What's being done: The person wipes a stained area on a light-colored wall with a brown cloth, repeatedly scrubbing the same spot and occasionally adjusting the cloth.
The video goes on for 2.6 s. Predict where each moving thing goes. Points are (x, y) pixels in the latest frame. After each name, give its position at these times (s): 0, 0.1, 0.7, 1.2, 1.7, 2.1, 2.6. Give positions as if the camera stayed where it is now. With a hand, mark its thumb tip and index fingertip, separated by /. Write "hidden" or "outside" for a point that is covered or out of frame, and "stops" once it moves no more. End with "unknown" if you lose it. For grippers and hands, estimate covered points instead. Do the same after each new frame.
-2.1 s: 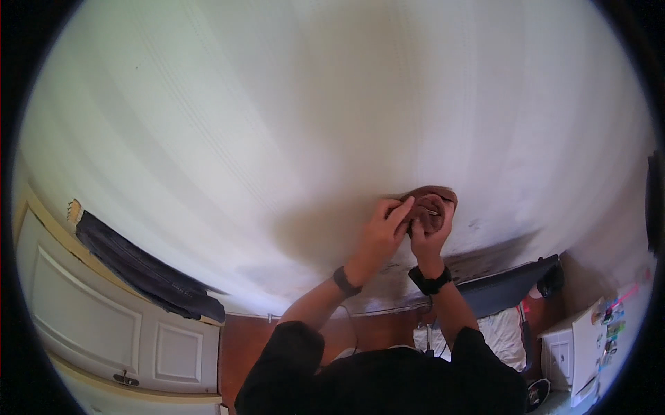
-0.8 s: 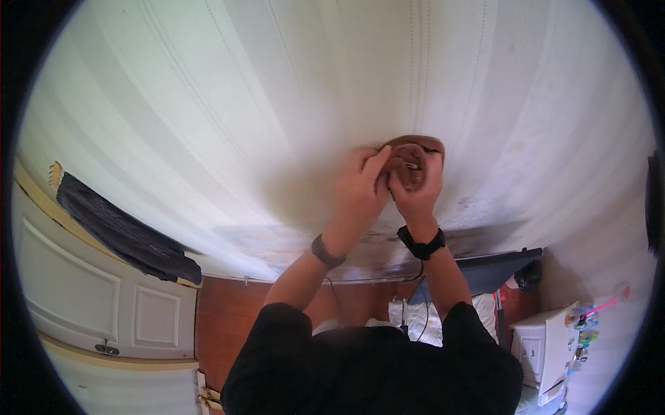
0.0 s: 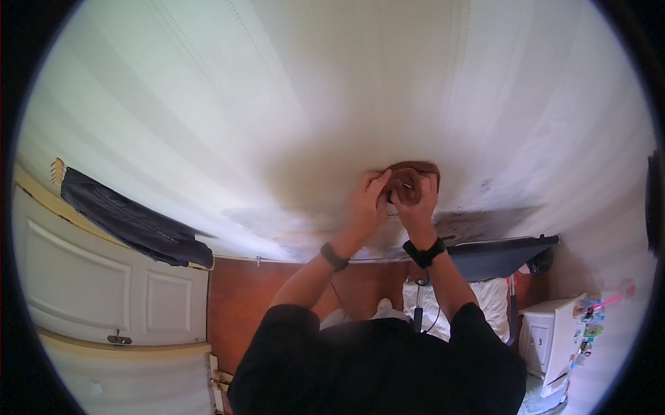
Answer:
brown cloth: (408, 184) (393, 180) (389, 102) (395, 188) (435, 156) (463, 140) (435, 188)
left hand: (383, 188)/(391, 168) (370, 186)/(375, 166) (350, 120)/(353, 98) (372, 197)/(375, 179) (411, 165)/(413, 142) (431, 149)/(436, 127) (417, 193)/(421, 181)
right hand: (398, 184)/(408, 170) (385, 181)/(393, 166) (369, 113)/(388, 91) (387, 191)/(399, 178) (424, 159)/(438, 140) (441, 143)/(459, 128) (428, 190)/(438, 178)

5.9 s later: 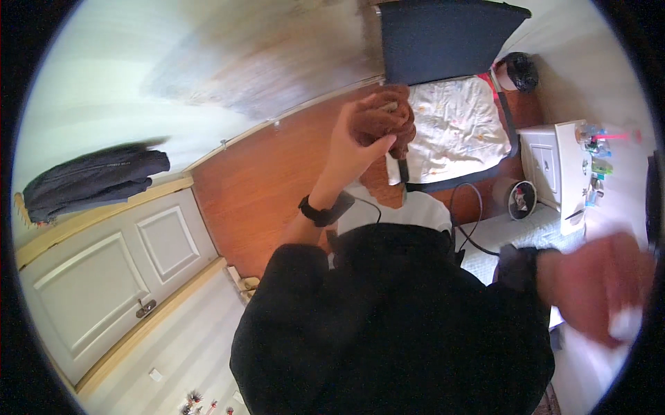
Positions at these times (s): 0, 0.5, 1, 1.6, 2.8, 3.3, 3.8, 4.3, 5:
brown cloth: (387, 127) (404, 157) (394, 158) (394, 148) (376, 109) (391, 145) (399, 170) (402, 203) (485, 163)
left hand: (394, 135)/(375, 99) (409, 164)/(402, 151) (395, 165)/(391, 153) (393, 153)/(391, 146) (378, 112)/(374, 109) (394, 149)/(388, 140) (402, 177)/(397, 165) (405, 208)/(402, 199) (486, 170)/(483, 162)

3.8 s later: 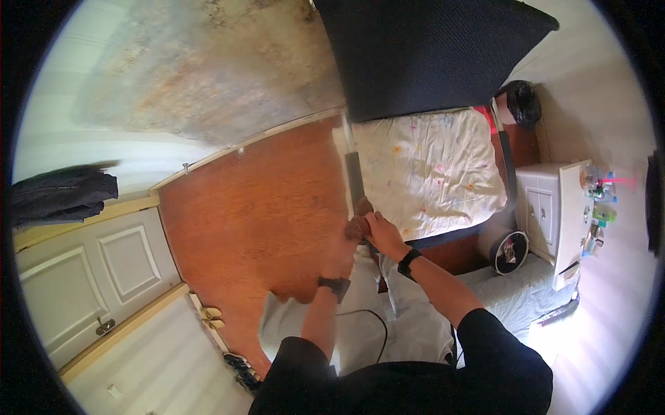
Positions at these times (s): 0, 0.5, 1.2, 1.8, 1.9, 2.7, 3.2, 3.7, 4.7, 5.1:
brown cloth: (359, 224) (361, 262) (473, 217) (491, 203) (490, 201) (490, 174) (392, 47) (436, 16) (408, 7) (473, 13)
left hand: (362, 235)/(357, 218) (364, 271)/(361, 260) (473, 227)/(470, 216) (486, 211)/(486, 200) (488, 207)/(482, 198) (485, 184)/(481, 172) (391, 62)/(374, 34) (428, 23)/(422, 10) (411, 1)/(392, 7) (472, 16)/(461, 12)
right hand: (367, 231)/(367, 217) (365, 272)/(368, 254) (477, 231)/(482, 206) (494, 213)/(499, 194) (493, 211)/(499, 191) (492, 187)/(498, 166) (404, 57)/(401, 15) (447, 30)/(444, 1) (424, 10)/(420, 10) (486, 23)/(483, 7)

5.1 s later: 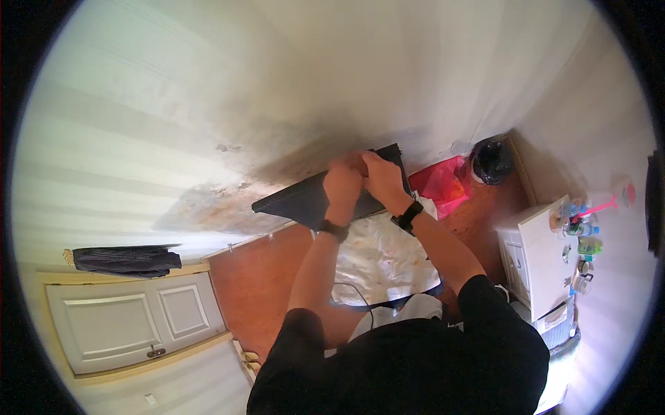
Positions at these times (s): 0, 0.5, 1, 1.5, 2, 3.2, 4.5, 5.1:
brown cloth: (354, 164) (394, 147) (381, 153) (323, 174) (293, 270) (268, 302) (160, 220) (148, 232)
left hand: (355, 166)/(352, 161) (391, 153)/(386, 151) (377, 159)/(372, 154) (317, 181)/(314, 177) (294, 267)/(297, 265) (267, 308)/(263, 294) (165, 222)/(152, 214) (152, 233)/(142, 228)
right hand: (358, 173)/(360, 155) (398, 157)/(400, 138) (385, 163)/(386, 140) (327, 186)/(326, 167) (295, 277)/(297, 267) (269, 307)/(268, 293) (164, 217)/(154, 215) (152, 232)/(140, 228)

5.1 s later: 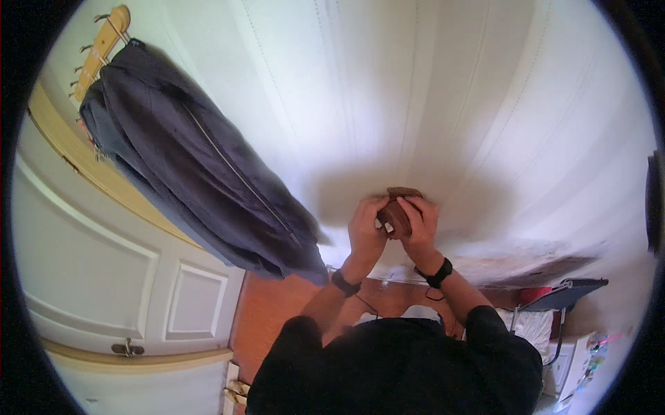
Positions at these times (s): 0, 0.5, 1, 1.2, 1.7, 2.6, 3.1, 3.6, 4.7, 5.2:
brown cloth: (395, 215) (488, 212) (432, 224) (420, 217) (427, 176) (409, 229) (428, 210) (460, 180) (400, 180) (414, 188)
left hand: (385, 219)/(387, 198) (474, 206)/(484, 192) (421, 222)/(428, 212) (407, 215)/(414, 205) (405, 176)/(416, 156) (397, 229)/(402, 219) (417, 210)/(423, 198) (438, 175)/(449, 159) (395, 183)/(396, 163) (409, 192)/(412, 171)
right hand: (396, 220)/(399, 198) (484, 204)/(487, 196) (423, 221)/(440, 210) (411, 219)/(428, 204) (420, 178)/(436, 154) (413, 225)/(416, 215) (432, 205)/(438, 193) (454, 175)/(466, 157) (407, 174)/(415, 161) (420, 184)/(427, 169)

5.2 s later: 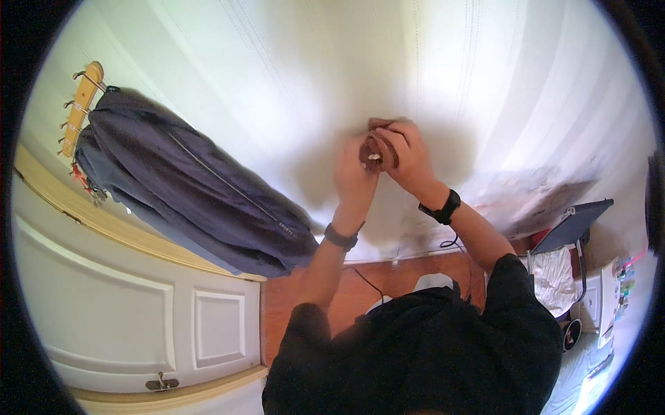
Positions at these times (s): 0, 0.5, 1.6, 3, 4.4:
brown cloth: (378, 150) (491, 131) (430, 130) (428, 98) (487, 134)
left hand: (376, 156)/(371, 135) (474, 129)/(482, 111) (416, 136)/(421, 111) (405, 112)/(412, 82) (470, 135)/(480, 117)
right hand: (383, 145)/(383, 129) (477, 130)/(490, 108) (430, 133)/(437, 108) (433, 98)/(434, 75) (478, 135)/(487, 115)

